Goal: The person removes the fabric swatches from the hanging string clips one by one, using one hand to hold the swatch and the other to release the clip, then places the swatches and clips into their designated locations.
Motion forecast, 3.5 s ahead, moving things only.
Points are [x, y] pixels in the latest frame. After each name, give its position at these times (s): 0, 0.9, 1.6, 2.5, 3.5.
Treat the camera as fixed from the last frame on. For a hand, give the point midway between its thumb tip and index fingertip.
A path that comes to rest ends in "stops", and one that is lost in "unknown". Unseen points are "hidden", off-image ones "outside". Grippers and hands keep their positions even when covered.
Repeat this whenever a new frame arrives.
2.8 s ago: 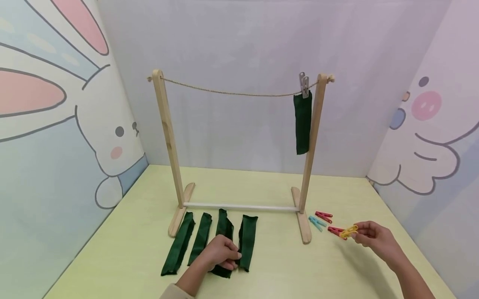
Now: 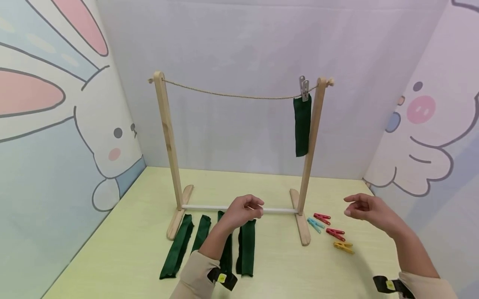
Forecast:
left hand: [264, 211] [271, 192] [281, 183] [288, 164] unknown
right hand: [350, 208] [351, 170] [348, 144] [338, 112] unknown

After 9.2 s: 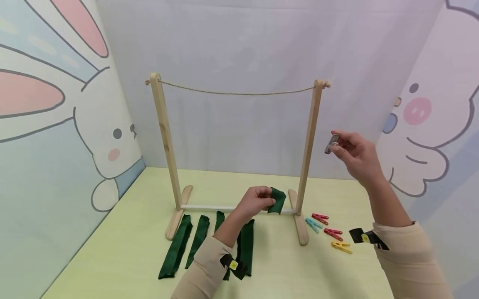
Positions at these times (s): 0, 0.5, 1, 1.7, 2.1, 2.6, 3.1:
green fabric swatch: [277, 200] [276, 210] [276, 218] [270, 231] [269, 237] [270, 243] hidden
gray clothespin: [332, 144] [334, 163] [337, 178] [341, 196] [341, 204] [350, 221] hidden
left hand: [277, 200] [275, 210] [277, 217] [268, 238] [270, 247] [272, 255] unknown
right hand: [337, 140] [339, 160] [342, 176] [347, 195] [351, 208] [360, 224] unknown

